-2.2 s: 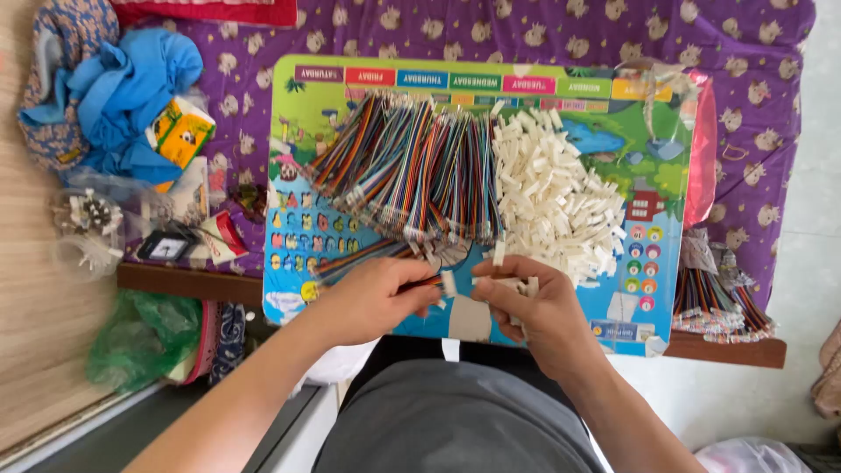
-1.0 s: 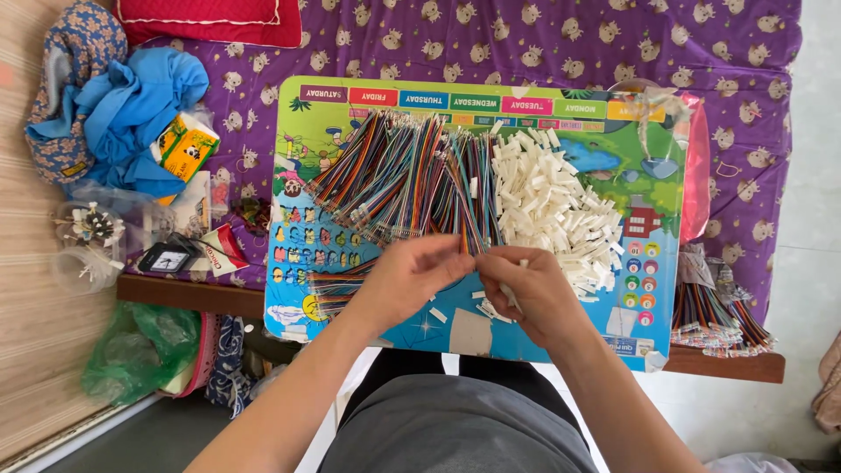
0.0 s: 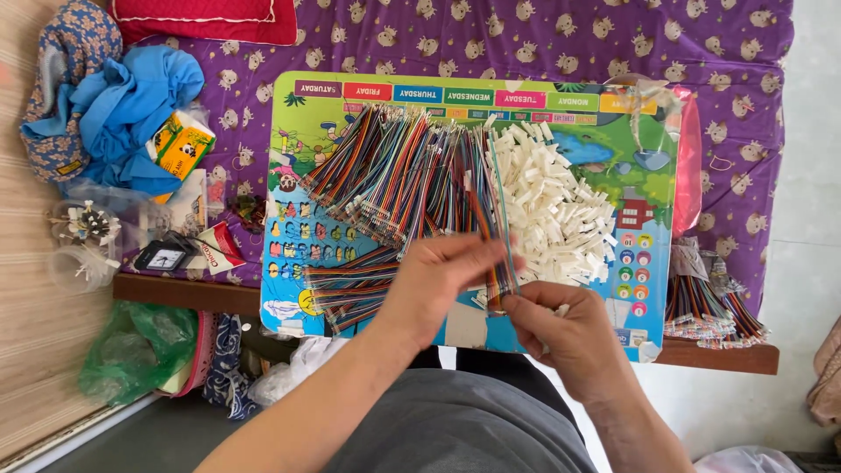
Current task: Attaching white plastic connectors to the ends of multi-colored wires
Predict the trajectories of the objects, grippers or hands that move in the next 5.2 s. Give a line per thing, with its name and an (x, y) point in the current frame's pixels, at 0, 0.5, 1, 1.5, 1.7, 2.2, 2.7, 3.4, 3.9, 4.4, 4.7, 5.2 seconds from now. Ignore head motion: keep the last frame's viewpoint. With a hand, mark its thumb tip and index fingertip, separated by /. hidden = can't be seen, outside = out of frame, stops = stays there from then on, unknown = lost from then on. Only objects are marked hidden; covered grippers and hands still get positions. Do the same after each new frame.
multi-colored ribbon cable: (489, 243) (468, 258) (481, 329) (474, 331) (473, 335) (472, 337) (468, 331) (469, 330) (470, 331) (461, 338) (458, 325) (429, 296)
handful of white plastic connectors: (555, 322) (546, 340) (586, 282) (588, 282) (580, 285) (578, 291) (573, 291) (568, 296) (557, 303) (553, 299) (550, 302) (547, 295)
left hand: (504, 251)/(516, 241) (455, 182)/(472, 176) (530, 281)/(518, 308) (528, 284)/(519, 312) (525, 290)/(514, 315) (522, 290)/(511, 314) (517, 286)/(509, 308) (514, 286)/(517, 301) (514, 294)/(515, 309) (508, 289)/(494, 314) (510, 281)/(518, 294) (484, 266)/(489, 270)
right hand: (507, 297)/(496, 310) (493, 334)/(482, 348) (536, 241)/(519, 255) (533, 261)/(521, 254) (531, 258)/(521, 257) (532, 263)/(518, 260) (525, 256)/(516, 264) (519, 259)/(508, 270) (526, 261)/(522, 279) (493, 263)/(485, 271) (507, 248)/(496, 253) (547, 262)/(498, 235)

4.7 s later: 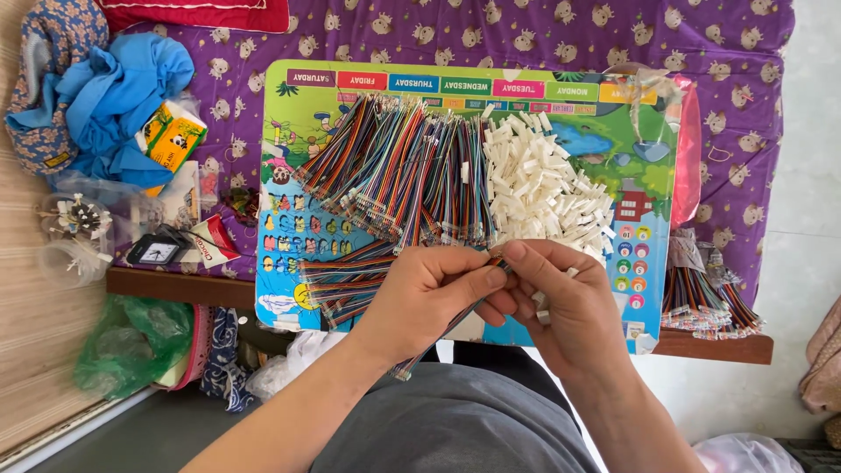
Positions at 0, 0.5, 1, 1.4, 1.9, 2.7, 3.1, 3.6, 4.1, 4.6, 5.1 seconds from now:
multi-colored ribbon cable: (453, 322) (423, 293) (440, 323) (438, 319) (413, 311) (424, 325) (408, 340) (406, 328) stops
handful of white plastic connectors: (547, 298) (544, 290) (529, 310) (530, 317) (540, 302) (531, 342) (550, 340) (555, 328) (548, 324) (542, 317) (544, 335)
left hand: (506, 277)/(515, 290) (479, 262)/(485, 266) (496, 306)/(504, 304) (494, 302)/(499, 300) (465, 288)/(473, 284) (484, 320)/(489, 327) (478, 342)/(478, 344) (481, 332)/(480, 334) (478, 326)/(480, 332) (476, 331)/(466, 344) (475, 331)/(463, 341)
right hand: (503, 243)/(492, 248) (544, 257)/(494, 229) (502, 266)/(491, 267) (497, 267)/(489, 271) (524, 259)/(497, 246) (499, 312)/(484, 295) (505, 320)/(493, 303) (510, 320)/(499, 299) (505, 316)/(492, 299) (505, 322)/(490, 308) (505, 318)/(492, 301)

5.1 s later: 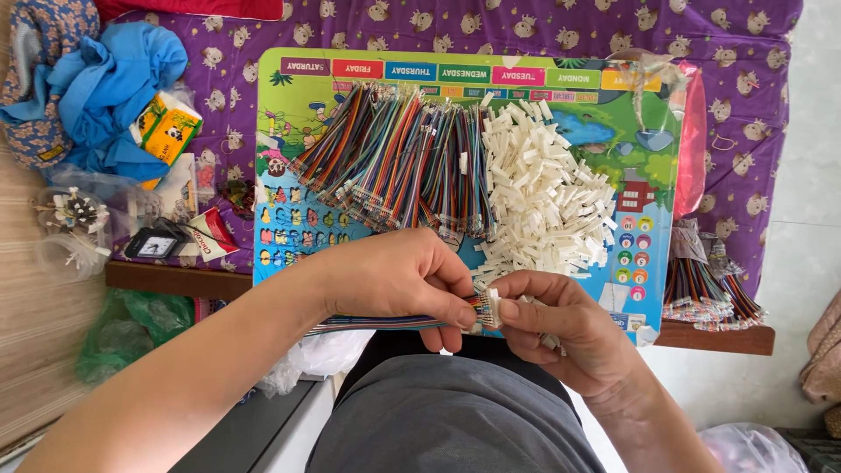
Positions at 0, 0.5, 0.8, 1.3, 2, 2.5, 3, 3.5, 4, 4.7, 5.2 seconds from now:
handful of white plastic connectors: (545, 328) (543, 308) (539, 310) (540, 316) (543, 321) (542, 323) (538, 309) (524, 312) (528, 309) (537, 308) (542, 328)
left hand: (475, 325)/(462, 335) (482, 328)/(470, 341) (476, 329)/(468, 340) (480, 324)/(472, 336) (482, 319)/(471, 327) (479, 323)/(471, 332) (479, 317)/(463, 320) (470, 319)/(460, 330) (467, 313)/(453, 336) (469, 280)/(458, 311) (464, 286)/(457, 303)
right hand: (506, 311)/(492, 294) (511, 320)/(498, 305) (505, 322)/(494, 307) (500, 309)/(489, 295) (503, 303)/(490, 287) (504, 309)/(489, 297) (493, 301)/(492, 299) (479, 308)/(476, 306) (482, 304)/(480, 303) (491, 296)/(483, 286) (500, 298)/(492, 288)

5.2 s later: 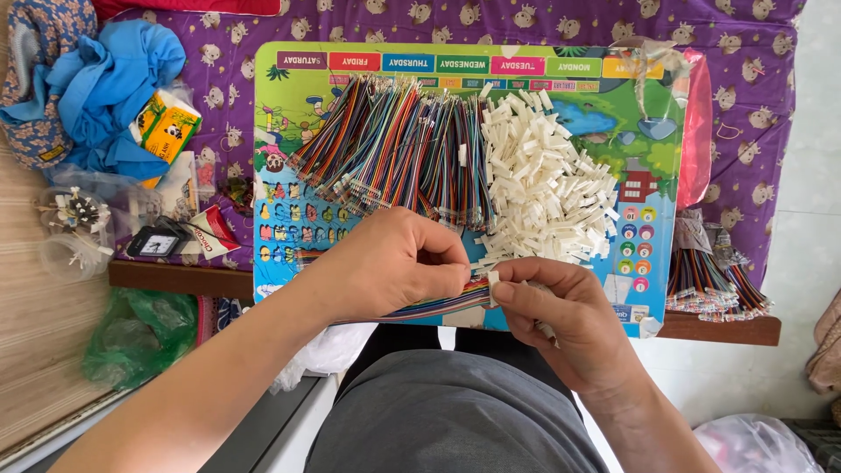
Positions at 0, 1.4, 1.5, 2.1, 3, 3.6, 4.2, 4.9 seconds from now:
multi-colored ribbon cable: hidden hidden hidden hidden (455, 147) (525, 147) (503, 168) (479, 266)
handful of white plastic connectors: (543, 319) (490, 298) (483, 290) (471, 281) hidden hidden hidden hidden
left hand: (462, 278)/(455, 295) (377, 186)/(346, 190) (362, 181)/(348, 191) (381, 187)/(353, 164) (424, 176)/(411, 145) (405, 175)/(416, 145) (506, 235)/(521, 235) (512, 199)/(531, 196)
right hand: (499, 290)/(491, 280) (464, 257)/(445, 273) (460, 252)/(441, 268) (442, 240)/(426, 254) (470, 170)/(479, 190) (558, 171)/(549, 184) (502, 244)/(511, 272) (515, 303)/(498, 294)

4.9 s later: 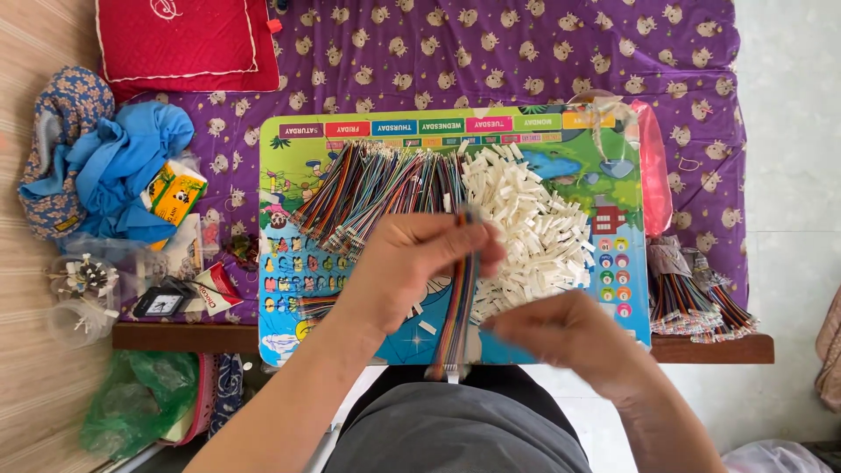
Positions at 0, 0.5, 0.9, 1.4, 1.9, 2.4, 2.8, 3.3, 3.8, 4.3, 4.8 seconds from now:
multi-colored ribbon cable: (460, 297) (467, 353) (456, 359) (438, 338) (441, 363) (428, 362) (415, 356) (412, 352) stops
handful of white plastic connectors: hidden (570, 324) (549, 320) (532, 316) (528, 356) (537, 341) (554, 338) (548, 328) (547, 328) (543, 322) (541, 323)
left hand: (481, 239)/(498, 235) (511, 310)/(524, 311) (511, 309)/(509, 324) (490, 306)/(495, 314) (491, 347)/(496, 358) (489, 365)/(494, 376) (486, 350)/(478, 365) (480, 356)/(466, 366) (478, 353)/(467, 362) (481, 345)/(466, 356) (479, 344)/(472, 354)
right hand: (500, 330)/(485, 324) (535, 271)/(566, 327) (506, 279)/(486, 277) (517, 288)/(485, 256) (493, 316)/(482, 310) (495, 339)/(477, 327) (509, 338)/(500, 323) (503, 340)/(494, 326) (501, 339)/(490, 327) (497, 330)/(488, 319) (494, 332)/(488, 323)

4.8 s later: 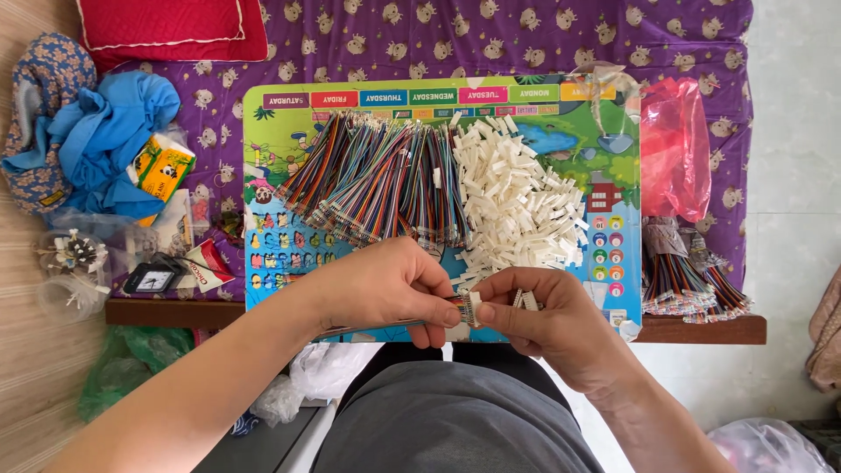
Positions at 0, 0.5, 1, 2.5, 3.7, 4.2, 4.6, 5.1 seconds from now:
multi-colored ribbon cable: (392, 323) (385, 319) (396, 315) (396, 292) hidden hidden hidden hidden
multi-colored ribbon cable: hidden hidden hidden hidden (430, 211) (424, 262) (447, 325) (437, 332)
handful of white plastic connectors: (526, 302) (513, 312) (528, 295) (504, 292) hidden hidden hidden hidden
white plastic connector: (474, 309) (463, 314) (476, 294) (448, 286) hidden hidden hidden hidden
left hand: (459, 322)/(451, 332) (453, 327)/(438, 338) (462, 280)/(451, 315) (442, 292)/(427, 312) (422, 274)/(434, 253) (409, 190)/(430, 184) (489, 277)/(501, 285) (491, 282)/(493, 297)
right hand: (477, 310)/(472, 301) (465, 317)/(461, 308) (480, 298)/(476, 288) (458, 287)/(457, 281) (426, 285)/(417, 288) (441, 338)/(469, 370) (496, 241)/(470, 250) (485, 254)/(464, 246)

